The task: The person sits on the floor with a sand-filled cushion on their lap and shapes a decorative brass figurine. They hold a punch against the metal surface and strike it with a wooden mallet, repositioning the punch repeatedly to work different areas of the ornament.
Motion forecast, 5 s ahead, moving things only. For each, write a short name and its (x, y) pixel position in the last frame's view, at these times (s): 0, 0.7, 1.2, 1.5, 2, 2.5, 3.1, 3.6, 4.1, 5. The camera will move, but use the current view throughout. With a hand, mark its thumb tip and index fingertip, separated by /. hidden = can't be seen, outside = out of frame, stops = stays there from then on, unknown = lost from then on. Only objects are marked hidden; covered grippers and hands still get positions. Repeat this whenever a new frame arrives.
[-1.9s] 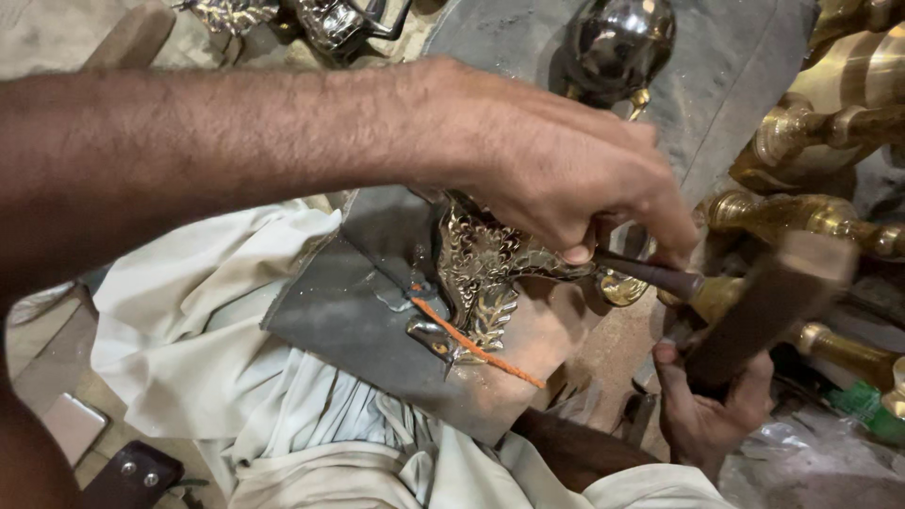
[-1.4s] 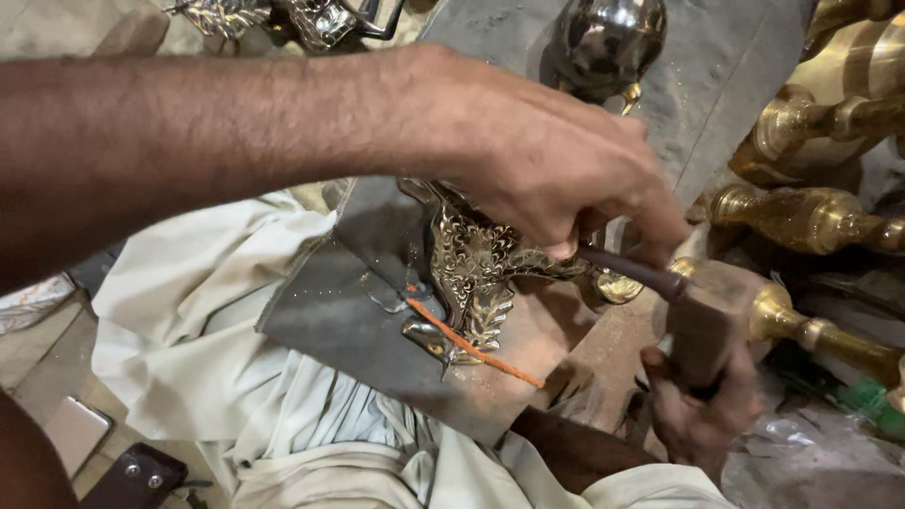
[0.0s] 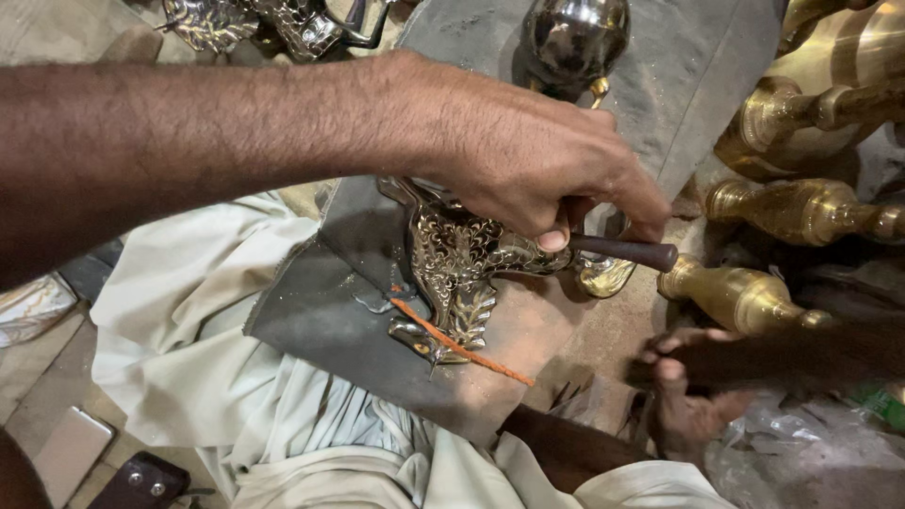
dark metal punch: (622, 250) (621, 250) (552, 66) (536, 178) (525, 178) (539, 185) (545, 184) (550, 184) stops
wooden mallet stick: (785, 359) (767, 362) (720, 261) (748, 134) (766, 39) (735, 124) (837, 121) (728, 136) (738, 167) (751, 131)
left hand: (557, 251)/(631, 247) (560, 235)/(624, 244) (554, 150)/outside (555, 223)/(532, 121) (534, 217)/(522, 131) (523, 218)/(549, 124) (527, 221)/(543, 140) (523, 223)/(545, 130) (524, 223)/(545, 128) (502, 228)/(556, 122)
right hand: (677, 362)/(726, 335) (660, 357)/(725, 328) (651, 317)/(703, 293) (741, 238)/(824, 161) (863, 191)/outside (892, 252)/outside (839, 257)/outside (845, 288)/(874, 202) (848, 284)/outside (831, 302)/(868, 201)

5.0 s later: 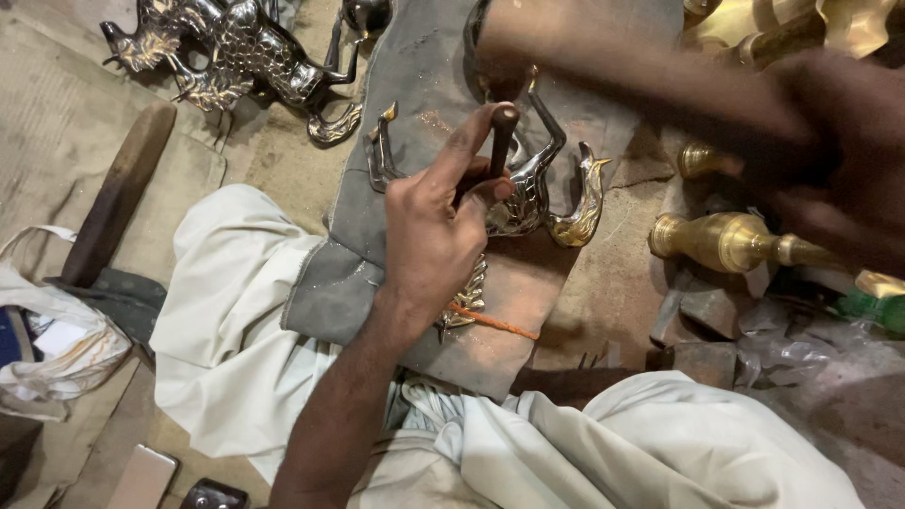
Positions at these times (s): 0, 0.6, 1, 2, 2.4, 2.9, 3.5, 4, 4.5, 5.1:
dark metal punch: (501, 144) (518, 148) (572, 162) (578, 196) (582, 200) (576, 203) (582, 206) (582, 206) (521, 157) (520, 175)
wooden mallet stick: (651, 78) (681, 128) (664, 153) (736, 201) (726, 213) (641, 226) (719, 256) (651, 239) (693, 195) (708, 121)
left hand: (472, 191)/(488, 96) (522, 191)/(526, 111) (542, 189)/(592, 130) (518, 207)/(598, 167) (537, 217)/(611, 174) (540, 222)/(605, 178) (554, 232)/(615, 190) (538, 220)/(603, 190) (503, 189)/(538, 131) (488, 209)/(522, 147)
right hand: (746, 198)/(747, 110) (692, 225)/(746, 147) (663, 232)/(705, 179) (664, 242)/(693, 227) (646, 257)/(685, 235) (640, 268)/(677, 234) (636, 273)/(664, 278) (632, 280)/(675, 258) (658, 240)/(719, 202) (678, 182)/(691, 140)

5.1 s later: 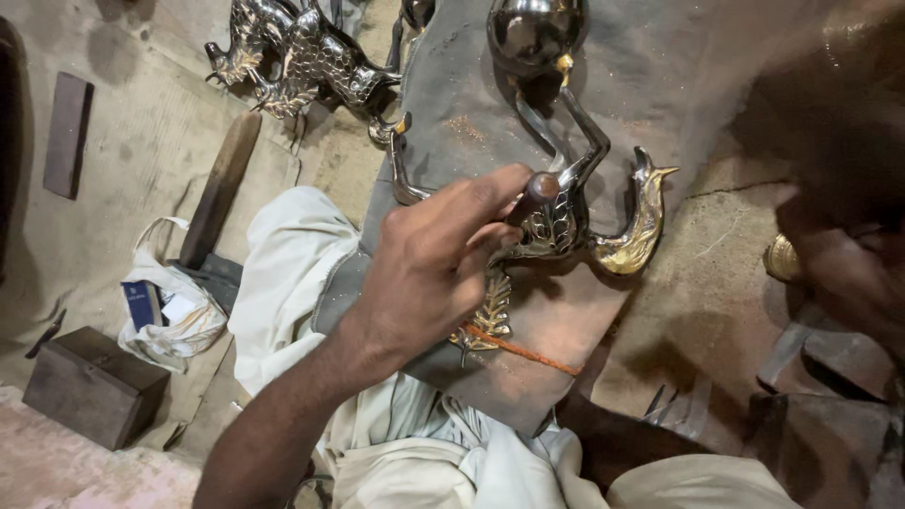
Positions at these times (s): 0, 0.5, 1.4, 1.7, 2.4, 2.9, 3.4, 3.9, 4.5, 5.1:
dark metal punch: (530, 199) (525, 188) (527, 180) (527, 185) (523, 196) (527, 234) (539, 229) (543, 229) (518, 242) (548, 236)
wooden mallet stick: (827, 120) (867, 114) (786, 103) (613, 136) (626, 146) (662, 182) (671, 171) (809, 193) (652, 219) (732, 237)
left hand: (496, 234)/(526, 169) (495, 224)/(515, 159) (502, 219)/(521, 156) (476, 220)/(525, 154) (483, 218)/(520, 174) (473, 268)/(517, 208) (492, 265)/(522, 212) (486, 260)/(527, 214) (500, 249)/(536, 219) (508, 262)/(544, 213)
right hand: (774, 205)/(796, 148) (754, 166)/(779, 134) (717, 195)/(762, 122) (729, 198)/(760, 138) (739, 229)/(777, 145) (735, 263)/(780, 193) (696, 238)/(755, 183) (698, 260)/(757, 212) (689, 284)/(738, 246) (682, 287)/(737, 243)

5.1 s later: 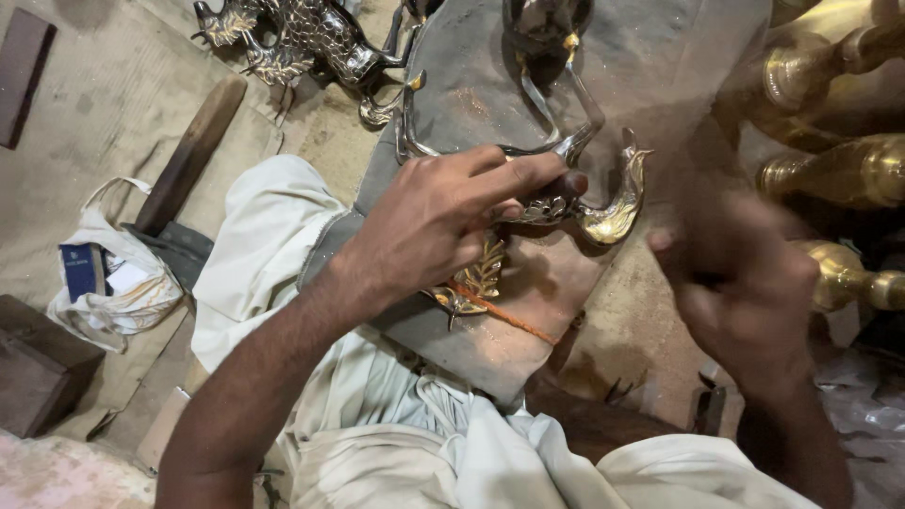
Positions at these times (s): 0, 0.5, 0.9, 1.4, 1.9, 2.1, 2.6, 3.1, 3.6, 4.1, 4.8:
dark metal punch: (557, 187) (535, 193) (558, 187) (533, 167) (530, 137) (561, 196) (561, 212) (558, 215) stops
wooden mallet stick: (707, 205) (626, 187) (718, 186) (674, 167) (735, 235) (776, 255) (774, 329) (688, 290) (707, 304) (791, 352) (768, 343)
left hand: (515, 214)/(557, 162) (492, 195)/(570, 156) (483, 207)/(561, 162) (496, 194)/(545, 136) (508, 147)/(550, 100) (525, 190)/(610, 182) (511, 207)/(583, 194) (515, 202)/(583, 200) (514, 202)/(590, 207) (503, 190)/(584, 205) (508, 192)/(589, 213)
right hand: (662, 251)/(711, 209) (669, 262)/(708, 230) (663, 257)/(722, 213) (708, 244)/(772, 194) (662, 288)/(730, 260) (653, 310)/(687, 302) (653, 322)/(727, 303) (641, 321)/(704, 303) (637, 323)/(669, 315) (639, 332)/(682, 321) (635, 325)/(680, 312)

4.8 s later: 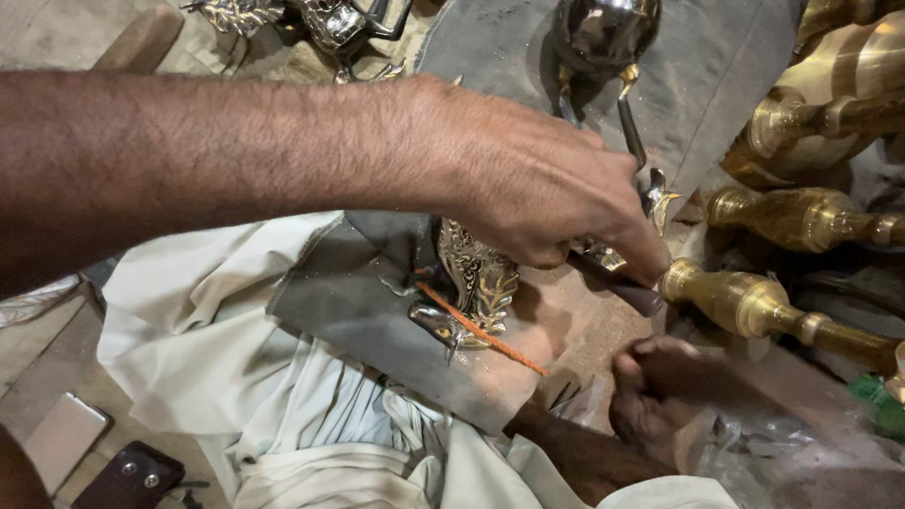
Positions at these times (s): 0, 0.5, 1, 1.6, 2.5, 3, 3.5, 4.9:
dark metal punch: (617, 284) (621, 284) (622, 282) (633, 284) (650, 240) (638, 239) hidden (634, 247)
wooden mallet stick: (756, 396) (682, 345) (743, 386) (658, 327) (798, 236) (720, 259) (665, 256) (814, 289)
left hand: (561, 243)/(649, 279) (568, 250)/(601, 259) (575, 253)/(610, 273) (585, 280)/(670, 274) (579, 262)/(680, 212) (585, 265)/(663, 222) (579, 271)/(651, 238) (578, 275)/(645, 222)
right hand: (628, 362)/(673, 354) (629, 363)/(674, 355) (621, 367)/(661, 363) (611, 352)/(676, 338) (748, 287)/(833, 253) (739, 296)/(790, 295) (700, 296)/(749, 276) (680, 304)/(737, 289)

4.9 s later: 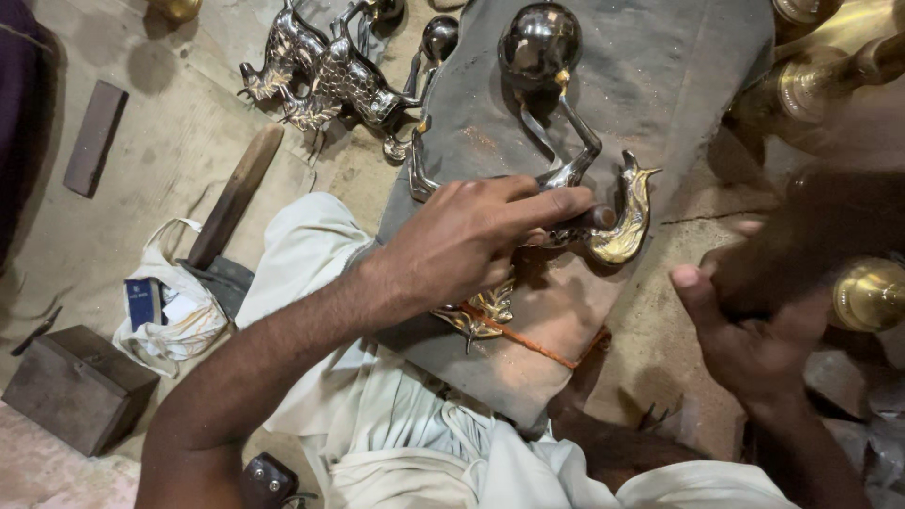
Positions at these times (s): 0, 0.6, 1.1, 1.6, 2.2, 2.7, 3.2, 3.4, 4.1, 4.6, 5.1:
dark metal punch: (583, 218) (564, 218) (536, 167) (535, 194) (558, 183) (537, 205) (546, 212) (545, 214) (549, 209) (553, 204) (548, 177)
wooden mallet stick: (806, 233) (654, 214) (695, 206) (694, 150) (793, 82) (679, 185) (696, 190) (691, 188) (679, 187) (697, 195) (684, 145)
left hand: (542, 251)/(583, 194) (519, 240)/(600, 187) (524, 191)/(562, 134) (510, 228)/(542, 156) (551, 242)/(551, 165) (524, 237)/(551, 170) (552, 253)/(556, 165) (544, 230)/(557, 176) (535, 233)/(559, 188) (534, 227)/(565, 161) (520, 203)/(557, 139)
right hand: (671, 273)/(727, 249) (667, 290)/(722, 250) (689, 288)/(755, 220) (789, 201)/(813, 119) (791, 199)/(792, 142) (791, 232)/(790, 165) (783, 246)/(779, 178) (778, 285)/(762, 224) (785, 246)/(789, 187) (776, 248)/(785, 174) (811, 237)/(799, 156)

